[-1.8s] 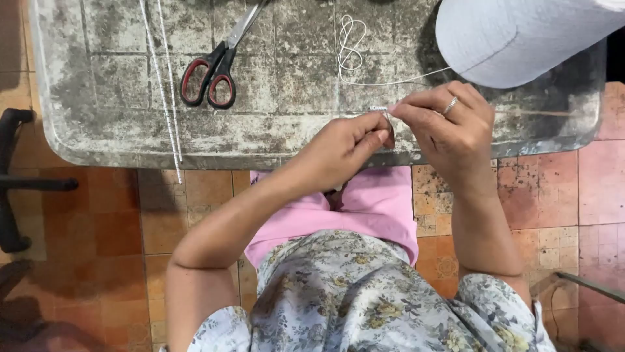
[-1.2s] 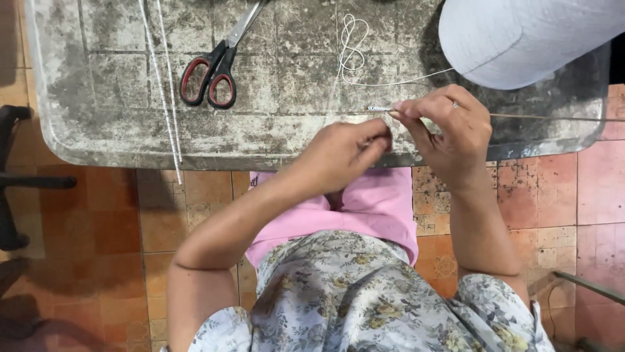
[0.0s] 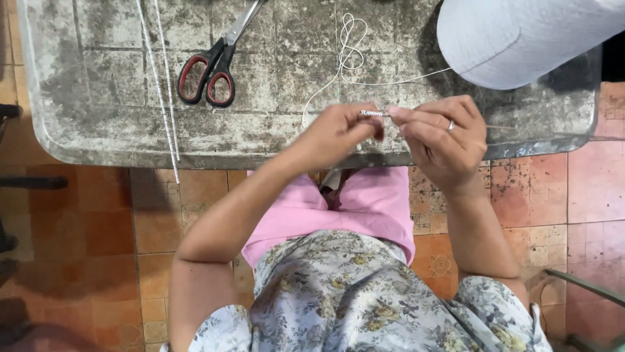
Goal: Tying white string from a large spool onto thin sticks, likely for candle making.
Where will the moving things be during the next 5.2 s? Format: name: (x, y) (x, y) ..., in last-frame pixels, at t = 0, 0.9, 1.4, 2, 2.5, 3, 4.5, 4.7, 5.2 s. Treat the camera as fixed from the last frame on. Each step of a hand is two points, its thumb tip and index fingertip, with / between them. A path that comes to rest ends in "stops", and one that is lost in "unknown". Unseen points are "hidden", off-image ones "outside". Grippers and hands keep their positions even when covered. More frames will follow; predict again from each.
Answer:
thin wooden stick: (503, 127) (504, 118) (511, 121) (507, 126) (481, 79) (542, 118) (517, 112) (518, 107) (509, 112)
white string: (342, 74) (341, 76) (343, 73) (347, 73) (349, 75) (346, 112) (311, 72) (312, 70) (305, 69)
left hand: (372, 134)/(379, 146) (385, 122)/(386, 134) (387, 145)/(388, 155) (389, 110)/(385, 128) (305, 55)/(308, 71) (360, 66)/(375, 31) (377, 117)/(386, 133) (369, 169)/(382, 167) (374, 113)/(378, 119)
right hand: (400, 117)/(404, 130) (398, 110)/(398, 119) (406, 105)/(408, 118) (415, 112)/(417, 123) unknown

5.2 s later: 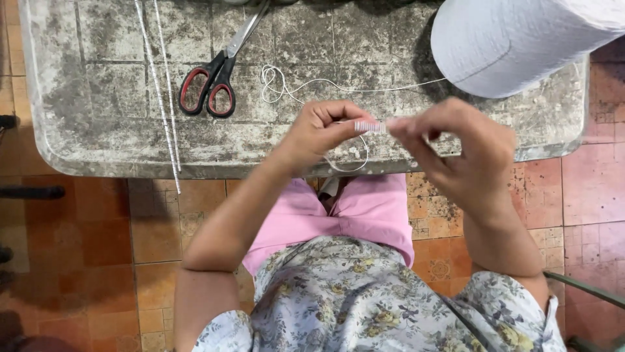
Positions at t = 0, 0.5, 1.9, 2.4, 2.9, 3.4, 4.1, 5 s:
thin wooden stick: (498, 127) (507, 131) (508, 124) (544, 119) (376, 54) (412, 60) (394, 59) (378, 59)
white string: (303, 86) (304, 87) (309, 90) (326, 85) (327, 81) (329, 79) (328, 81) (322, 85)
left hand: (370, 127)/(374, 132) (382, 131)/(389, 132) (368, 148)/(401, 134) (381, 184)/(387, 175) (388, 154)/(381, 143) (408, 134)/(405, 126) (405, 133)/(403, 124) (402, 130)/(395, 126)
right hand: (401, 131)/(409, 135) (401, 116)/(401, 117) (382, 157)/(379, 158) (397, 173)/(386, 173) (376, 169)/(395, 153) (393, 135)/(402, 137) (402, 143)/(386, 155) (384, 145)/(379, 145)

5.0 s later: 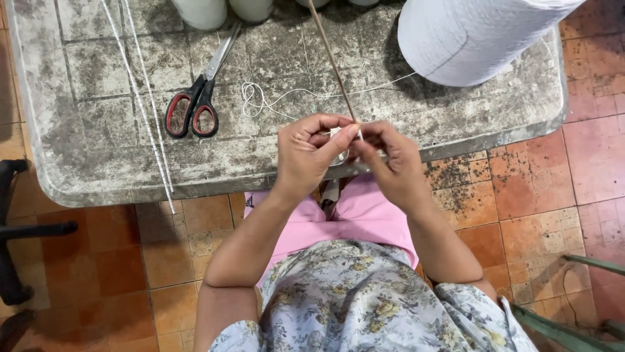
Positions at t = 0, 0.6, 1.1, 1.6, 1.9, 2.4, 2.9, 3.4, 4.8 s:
thin wooden stick: (333, 63) (332, 62) (377, 23) outside outside outside hidden hidden outside
white string: (285, 94) (290, 93) (295, 87) (323, 76) (321, 65) outside hidden hidden outside
left hand: (365, 126)/(360, 123) (372, 132)/(366, 126) (396, 109)/(392, 100) (441, 84)/(434, 79) (450, 65)/(439, 61) outside unknown
right hand: (353, 142)/(349, 143) (376, 139)/(363, 148) (398, 123)/(380, 135) (439, 98)/(423, 106) (443, 82)/(426, 90) (545, 1)/(537, 3) unknown

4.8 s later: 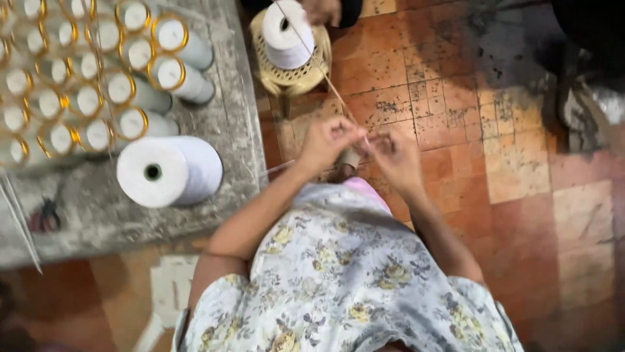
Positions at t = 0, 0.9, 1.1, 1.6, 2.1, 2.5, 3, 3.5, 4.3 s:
thin wooden stick: (324, 73) outside outside outside outside outside outside outside outside
white string: (273, 169) (246, 83) (239, 62) (241, 1) outside outside outside outside outside
left hand: (364, 141)/(358, 138) outside outside outside outside outside outside outside outside
right hand: (362, 152)/(367, 141) outside outside outside outside outside outside outside outside

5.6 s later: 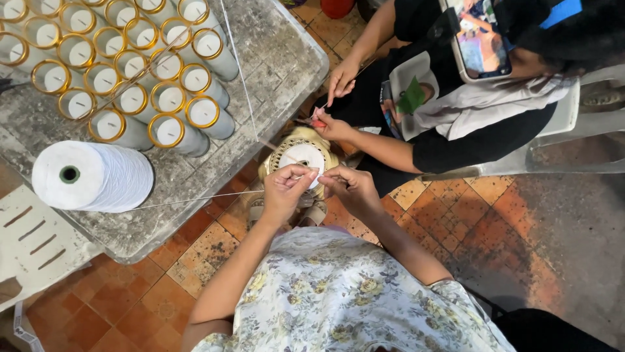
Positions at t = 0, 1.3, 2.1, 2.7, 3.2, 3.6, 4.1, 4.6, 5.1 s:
thin wooden stick: (239, 123) outside outside outside outside outside outside (12, 90) (43, 116)
white string: (205, 198) outside outside outside outside outside outside (2, 131) (38, 137)
left hand: (316, 172)/(314, 169) outside outside outside outside outside outside outside/(2, 123) (26, 149)/(35, 147)
right hand: (319, 180)/(320, 182) outside outside outside outside outside outside outside/(6, 135) (26, 156)/(30, 155)

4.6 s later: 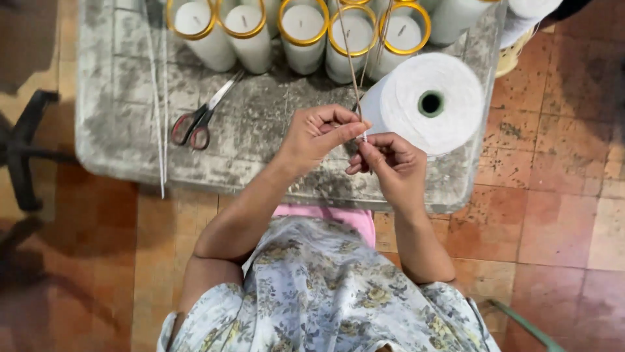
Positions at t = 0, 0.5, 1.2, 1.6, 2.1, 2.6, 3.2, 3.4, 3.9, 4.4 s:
thin wooden stick: (351, 66) (323, 121) (328, 175) (320, 170) (310, 165) (311, 155) (321, 167) (314, 158) (317, 164) (316, 166)
white string: (364, 135) (330, 152) (339, 185) (339, 186) (333, 180) stops
left hand: (359, 125)/(361, 123) (332, 173)/(331, 168) (329, 213)/(324, 208) (328, 212)/(331, 208) (317, 209)/(322, 209) (321, 199)/(314, 195) (322, 194)/(324, 190) (322, 195)/(322, 193) (323, 197)/(327, 193) (323, 201)/(321, 198)
right hand: (357, 146)/(357, 144) (332, 182)/(331, 180) (329, 220)/(321, 221) (332, 217)/(321, 222) (326, 213)/(316, 222) (309, 203)/(315, 200) (325, 201)/(318, 203) (330, 202)/(322, 205) (334, 201)/(323, 207) (329, 205)/(319, 213)

